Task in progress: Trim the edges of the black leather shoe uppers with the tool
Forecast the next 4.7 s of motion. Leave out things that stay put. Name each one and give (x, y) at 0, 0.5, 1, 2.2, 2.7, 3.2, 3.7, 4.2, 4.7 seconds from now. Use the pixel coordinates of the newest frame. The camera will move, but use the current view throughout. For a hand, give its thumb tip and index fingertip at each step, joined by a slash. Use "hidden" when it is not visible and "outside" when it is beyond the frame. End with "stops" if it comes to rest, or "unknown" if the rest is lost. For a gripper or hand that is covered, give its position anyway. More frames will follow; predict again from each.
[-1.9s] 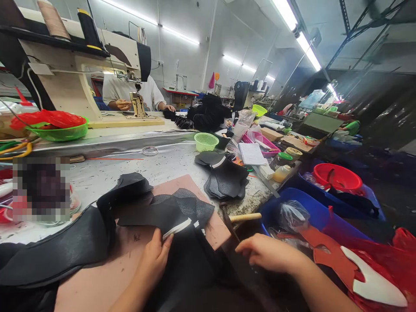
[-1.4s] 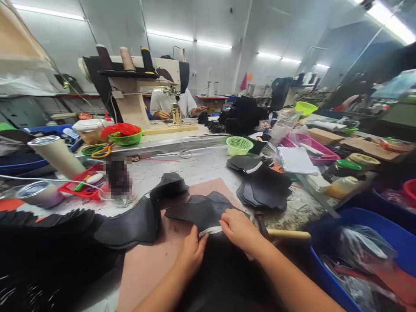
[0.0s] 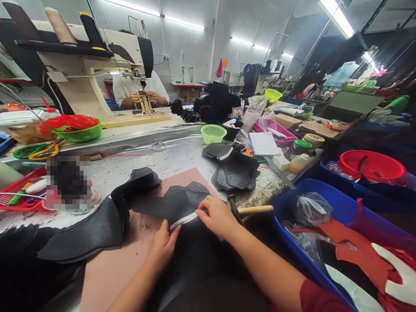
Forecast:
hammer with wooden handle: (248, 211) (248, 211) (248, 211) (248, 207) (257, 213) (239, 208) (234, 206) (229, 203) (230, 204)
small stack of black leather uppers: (185, 220) (185, 221) (185, 221) (178, 177) (178, 187) stops
black leather upper with white tape: hidden hidden hidden hidden (172, 186) (205, 258) stops
left hand: (178, 225)/(178, 219) (178, 225)/(177, 220) (178, 226)/(177, 225) (177, 155)/(175, 159) (171, 171)/(167, 171) (200, 241)/(198, 246) (204, 228)/(207, 224) (204, 228)/(208, 226) (204, 228)/(207, 229)
right hand: (198, 211)/(198, 213) (197, 209)/(199, 213) (219, 200)/(220, 202) (250, 215)/(235, 203) (251, 214)/(244, 212) (227, 210)/(225, 213) (222, 207)/(220, 209) (216, 206)/(215, 210) (219, 207)/(217, 210)

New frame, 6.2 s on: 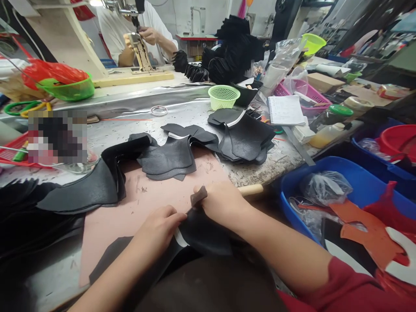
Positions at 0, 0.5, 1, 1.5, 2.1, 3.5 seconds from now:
hammer with wooden handle: (220, 193) (211, 202) (202, 211) (195, 214) (194, 221) (159, 229)
black leather upper with white tape: (182, 241) (178, 243) (177, 247) (175, 249) (174, 252) (157, 268)
left hand: (177, 219)/(187, 220) (169, 227)/(178, 229) (162, 231)/(173, 233) (156, 234)/(169, 236) (150, 238)/(163, 240) (113, 254)/(130, 256)
right hand: (200, 200)/(198, 203) (191, 209)/(189, 211) (187, 216)/(186, 217) (181, 219)/(179, 221) (182, 219)/(182, 221) (148, 238)/(145, 240)

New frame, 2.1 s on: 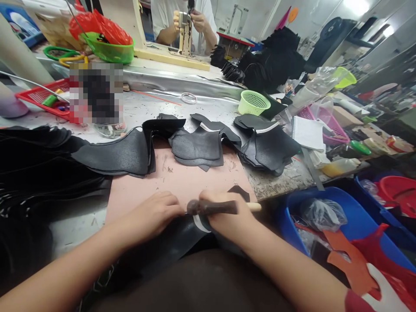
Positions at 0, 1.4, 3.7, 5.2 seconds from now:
hammer with wooden handle: (221, 207) (188, 206) (257, 183) (261, 178)
black leather upper with white tape: (190, 232) (176, 242) (135, 99) (135, 137)
left hand: (175, 213)/(185, 218) (139, 218)/(152, 225) (144, 90)/(140, 99) (223, 189)/(219, 188)
right hand: (211, 203)/(208, 205) (177, 212)/(171, 213) (248, 180)/(242, 181) (248, 177)/(244, 180)

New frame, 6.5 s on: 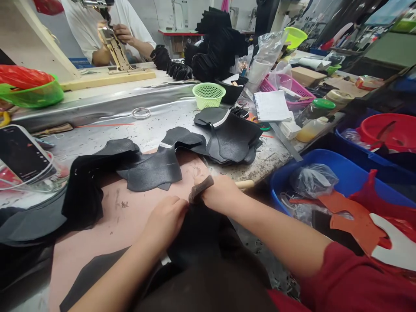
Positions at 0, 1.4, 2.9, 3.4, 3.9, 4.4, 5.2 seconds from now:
hammer with wooden handle: (217, 186) (198, 210) (174, 228) (161, 237) (144, 245) (123, 254) (101, 263)
black leather upper with white tape: (183, 247) (166, 261) (161, 270) (158, 277) (147, 286) (145, 292) (150, 288)
left hand: (183, 208)/(187, 211) (156, 240)/(167, 239) (121, 265)/(141, 263) (103, 277)/(126, 274) (84, 289)/(110, 285) outside/(93, 297) outside
right hand: (205, 187)/(202, 188) (182, 220)/(179, 220) (157, 240)/(154, 242) (141, 253)/(138, 255) (125, 265)/(124, 267) (106, 272)/(106, 271) (81, 277)/(85, 273)

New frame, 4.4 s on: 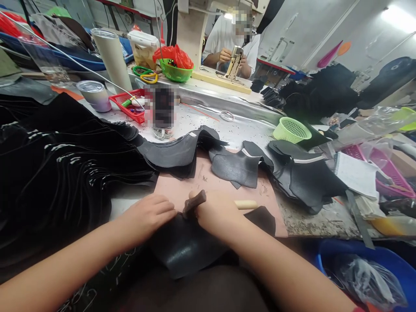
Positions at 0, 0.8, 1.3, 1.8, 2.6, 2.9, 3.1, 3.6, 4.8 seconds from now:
hammer with wooden handle: (212, 204) (195, 199) (261, 212) (298, 215) (297, 215) (308, 214) (306, 205) (285, 195) (284, 195)
black leather upper with white tape: (198, 241) (201, 242) (217, 231) (198, 75) (185, 140) stops
black leather upper with white tape: hidden hidden hidden hidden (254, 152) (263, 222) (253, 223) (243, 228) (242, 229)
left hand: (169, 214)/(179, 217) (152, 228)/(169, 223) (235, 259)/(235, 249) (216, 71)/(214, 75) (269, 136)/(268, 138) (249, 220)/(242, 221) (261, 210)/(251, 213) (247, 200)/(247, 195) (244, 200)/(243, 201)
right hand: (200, 208)/(194, 206) (184, 199)/(181, 198) (257, 212)/(249, 213) (284, 211)/(276, 209) (288, 209)/(282, 207) (295, 207)/(287, 204) (294, 197)/(285, 196) (273, 189)/(265, 187) (270, 191)/(264, 192)

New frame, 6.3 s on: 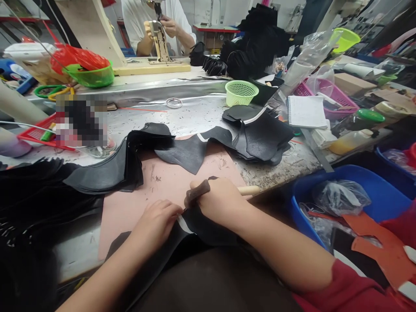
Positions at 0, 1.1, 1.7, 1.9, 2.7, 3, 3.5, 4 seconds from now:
hammer with wooden handle: (214, 192) (208, 201) (195, 206) (192, 207) (165, 218) (156, 219) (136, 221) (228, 165)
black leather upper with white tape: (182, 231) (174, 238) (170, 244) (167, 250) (153, 261) (146, 268) (147, 271) (158, 229)
left hand: (176, 215)/(182, 217) (160, 226)/(171, 227) (147, 231)/(158, 234) (141, 234)/(153, 238) (117, 246)/(134, 248) (102, 269)/(125, 256) (103, 285)/(121, 269) (162, 232)/(171, 230)
right hand: (198, 198)/(196, 199) (190, 206)/(187, 208) (179, 217)/(174, 217) (174, 219)/(171, 220) (148, 233)/(145, 233) (137, 234)/(134, 235) (112, 238)/(115, 238) (224, 173)/(221, 172)

